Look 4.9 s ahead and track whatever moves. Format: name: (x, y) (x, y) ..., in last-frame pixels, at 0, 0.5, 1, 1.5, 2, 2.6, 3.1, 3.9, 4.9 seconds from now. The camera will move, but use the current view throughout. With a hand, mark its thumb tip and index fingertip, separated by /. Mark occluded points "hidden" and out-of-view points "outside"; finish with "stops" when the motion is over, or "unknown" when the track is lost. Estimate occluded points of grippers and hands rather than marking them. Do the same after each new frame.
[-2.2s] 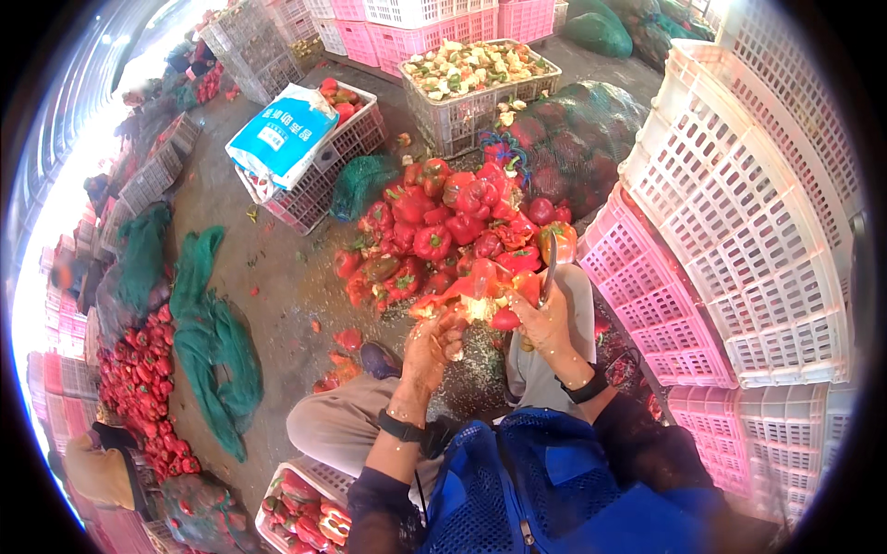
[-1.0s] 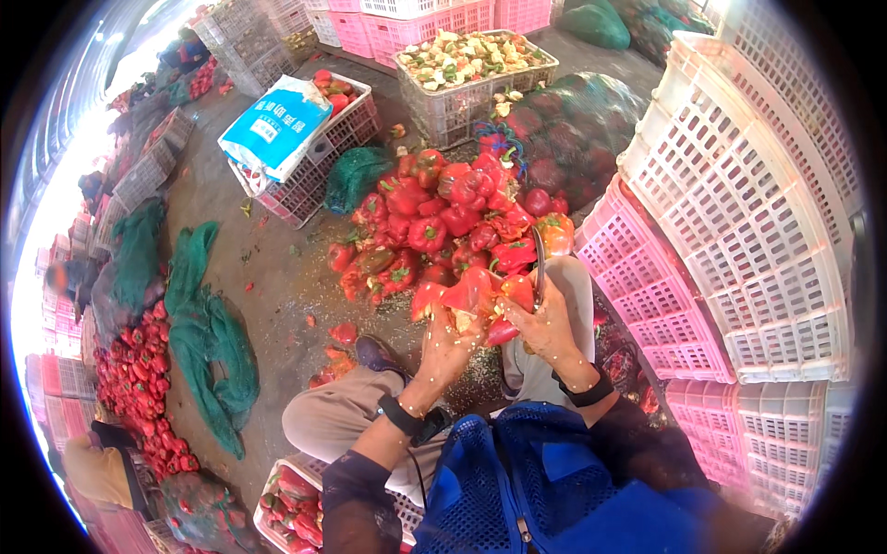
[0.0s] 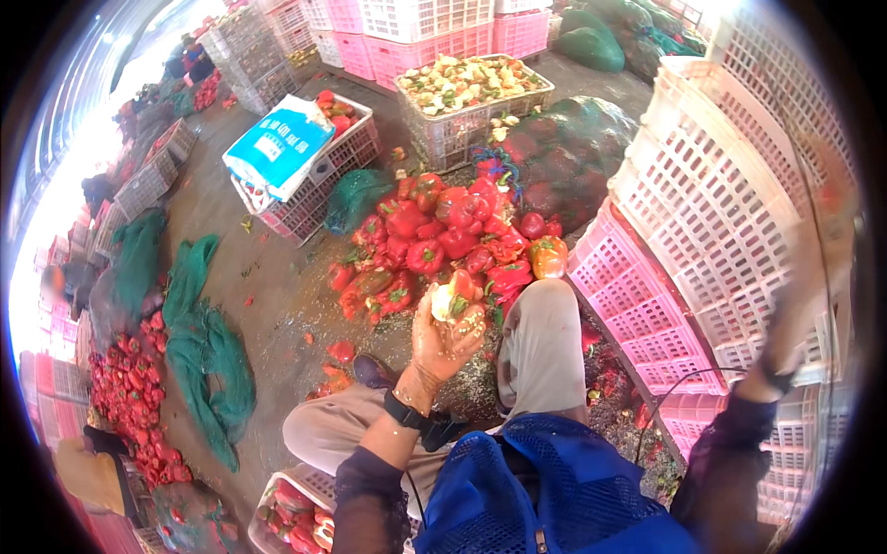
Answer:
curved knife: (510, 269) (497, 259) (505, 276) (818, 211) hidden hidden hidden (526, 230) (499, 277)
split red bell pepper: (453, 298) (477, 313) (466, 310) (470, 287) (409, 237) hidden hidden hidden hidden
red bell pepper: hidden hidden hidden hidden (580, 337) (572, 335) (562, 347) (493, 242) (434, 316)
left hand: (428, 284)/(479, 290) (455, 289)/(491, 314) (427, 282)/(445, 284) (448, 275)/(476, 278) (404, 225)/(407, 226) (454, 294)/(454, 292) (454, 289)/(453, 287) (507, 262)/(483, 229) (439, 326)/(424, 299)
right hand: (786, 184)/(811, 167) (487, 297)/(490, 293) (483, 304)/(492, 309) (789, 191)/(796, 177) (589, 389)/(592, 388) (568, 342)/(584, 332) (551, 347)/(553, 353) (510, 253)/(500, 234) (485, 355)/(497, 342)

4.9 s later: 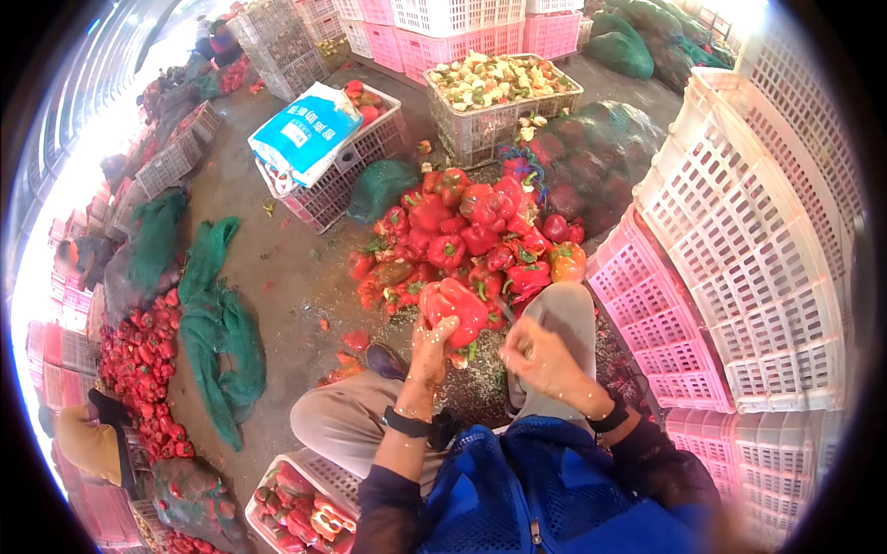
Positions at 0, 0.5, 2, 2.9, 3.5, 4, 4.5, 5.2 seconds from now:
curved knife: (521, 276) (501, 303) hidden hidden (520, 249) (552, 248) (542, 254) (530, 261)
red bell pepper: (453, 310) (475, 336) (478, 341) (465, 276) (496, 278) (517, 290) (519, 303) (514, 298)
left hand: (457, 320)/(444, 292) (472, 356)/(467, 308) (477, 337)/(476, 316) (475, 256)/(484, 259) (464, 276)/(470, 262) (492, 305)/(515, 306) (539, 326)/(517, 294) (521, 322)/(514, 323)
right hand: (501, 353)/(514, 340) (494, 348)/(490, 315) (478, 357)/(489, 307) (755, 140)/(765, 101) (496, 302)/(517, 247) (531, 300)/(523, 266) (617, 287)/(622, 245) (520, 303)/(519, 295)

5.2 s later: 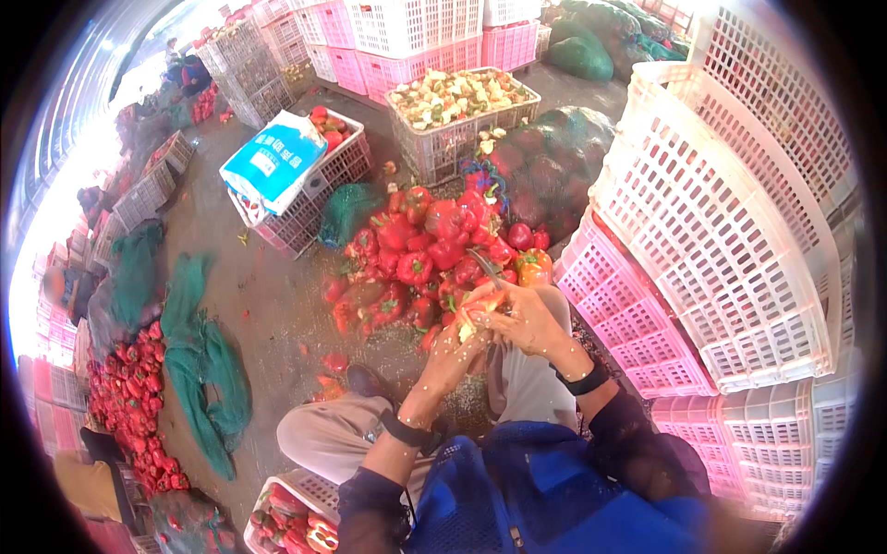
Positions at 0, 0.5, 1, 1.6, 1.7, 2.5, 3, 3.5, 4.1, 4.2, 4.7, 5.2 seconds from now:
curved knife: (488, 270) (503, 282) (498, 281) (535, 277) hidden hidden hidden (502, 228) (500, 242) (498, 241) (498, 220) (436, 297)
red bell pepper: (477, 307) (476, 306) (478, 301) (474, 306) (440, 313) (407, 154) hidden hidden hidden hidden hidden hidden
red bell pepper with a green patch: hidden hidden hidden hidden hidden (553, 343) (550, 351) (452, 229) (404, 281) stops
large red bell pepper: (414, 269) (414, 269) (414, 269) (414, 269) (414, 269) (414, 269) (414, 269) (414, 269) (414, 269) (414, 269) (405, 277) (405, 290)
left hand: (486, 330)/(481, 331) (470, 321)/(480, 327) (463, 310)/(477, 301) (489, 318)/(466, 301) (450, 323)/(437, 316) (395, 155)/(406, 156) (461, 309)/(458, 306) (435, 244)/(441, 241) (401, 355)/(392, 353) (406, 335)/(390, 333) (422, 289)/(390, 289) (414, 309)/(394, 295)
right hand: (481, 311)/(481, 303) (474, 315)/(476, 303) (477, 301)/(491, 298) (517, 294)/(529, 286) (546, 272)/(554, 260) (559, 366)/(572, 359) (551, 350)/(553, 362) (484, 248)/(478, 231) (500, 266)/(502, 260) (504, 267)/(502, 259) (511, 247)/(510, 232) (447, 324)/(457, 325)

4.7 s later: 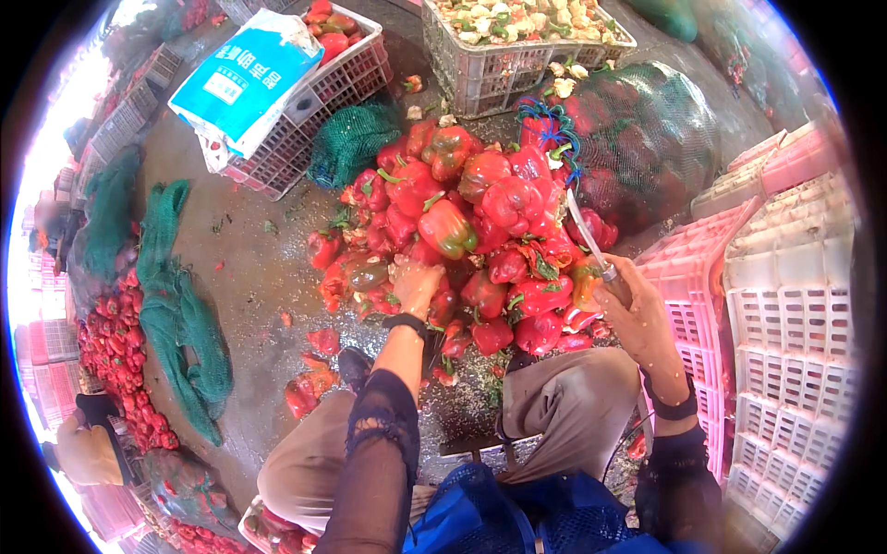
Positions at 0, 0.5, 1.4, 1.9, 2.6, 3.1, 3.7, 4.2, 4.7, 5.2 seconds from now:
curved knife: (589, 240) (480, 384) (562, 369) (588, 365) (593, 397) (596, 426) hidden (708, 333) (639, 271) (670, 263)
large red bell pepper: (421, 259) (433, 364) (482, 456) (492, 429) (406, 321) (521, 425) hidden hidden hidden hidden
left hand: (441, 268)/(398, 260) (439, 371)/(407, 327) (440, 435)/(441, 385) (430, 386)/(458, 365) (388, 324)/(398, 293) (506, 384)/(514, 350) (318, 288)/(353, 303) (131, 211)/(161, 204) outside (366, 290)/(367, 242)
right hand: (600, 293)/(602, 264) (491, 429)/(502, 419) (530, 432)/(528, 397) (541, 428)/(551, 401) unknown

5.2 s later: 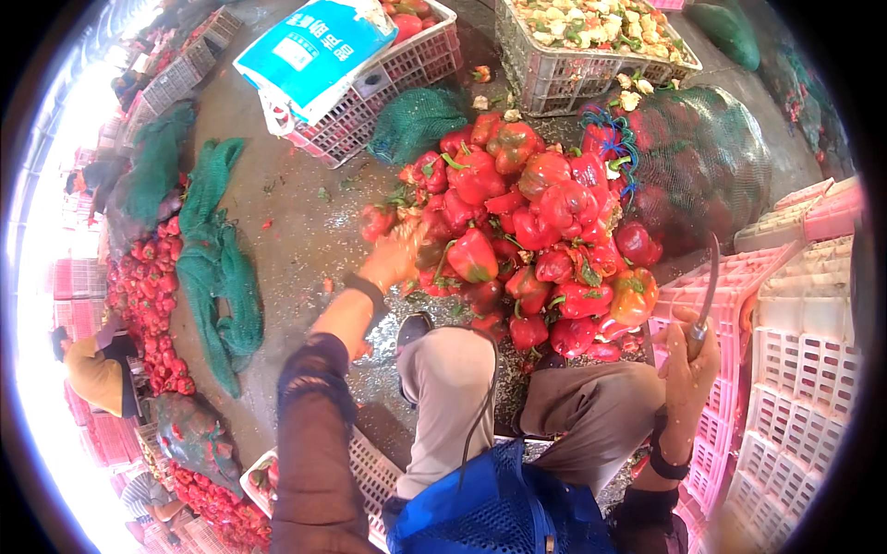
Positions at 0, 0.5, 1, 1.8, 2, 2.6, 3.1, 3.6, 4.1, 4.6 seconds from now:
curved knife: (708, 294) (628, 276) (499, 238) (220, 481) (160, 427) (289, 524) (317, 537) (403, 412) (792, 364) (686, 332)
red bell pepper with a green patch: (471, 256) (471, 256) (481, 239) (202, 483) (144, 436) (286, 543) outside hidden hidden hidden
green bell pepper: (423, 249) (413, 253) (457, 251) (239, 475) (158, 499) hidden (331, 546) hidden hidden hidden
left hand: (414, 269)/(422, 222) (412, 252)/(410, 245) (443, 247)/(449, 242) (223, 507)/(219, 468) (133, 481)/(129, 416) unknown
right hand: (677, 323)/(678, 313) (607, 291)/(610, 276) (484, 250)/(492, 252) (252, 512)/(207, 450) (199, 476)/(166, 371) unknown

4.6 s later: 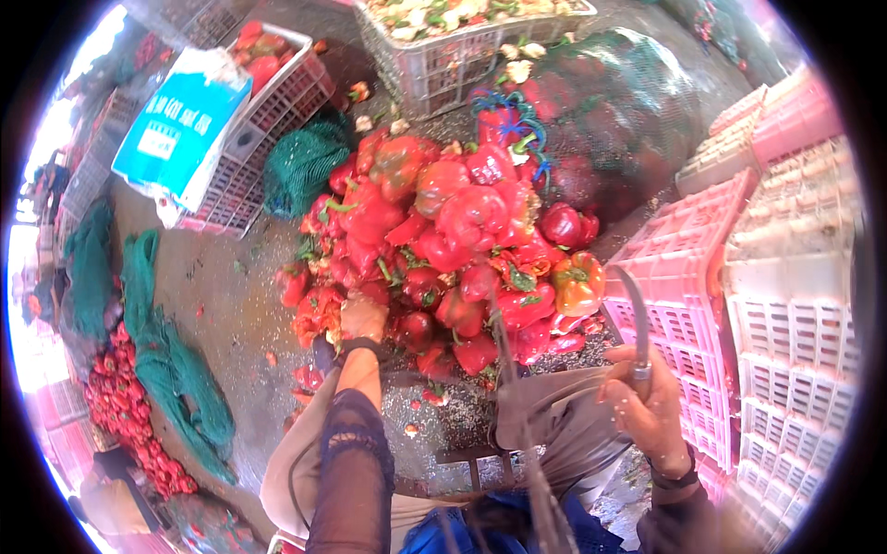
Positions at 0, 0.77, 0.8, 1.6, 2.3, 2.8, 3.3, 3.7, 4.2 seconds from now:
curved knife: (640, 330) (505, 399) (506, 393) (490, 322) (526, 440) (484, 502) (480, 499) (472, 481) (565, 355)
red bell pepper: (373, 294) (382, 318) (386, 316) (403, 333) (462, 481) (414, 417) (431, 436) (446, 473) (422, 466)
left hand: (382, 308)/(349, 296) (399, 330)/(371, 310) (395, 330)/(372, 309) (380, 346)/(377, 330) (495, 493)/(387, 470) (451, 444)/(364, 400) (397, 449)/(386, 410) (410, 475)/(422, 454) (379, 477)/(418, 436)
right hand: (611, 384)/(614, 356) (493, 448)/(491, 425) (491, 445)/(490, 423) (464, 349)/(477, 346) (504, 495)/(528, 442) (501, 536)/(508, 525) (499, 527)/(514, 507) (540, 472)/(542, 473) (573, 414)/(579, 398)

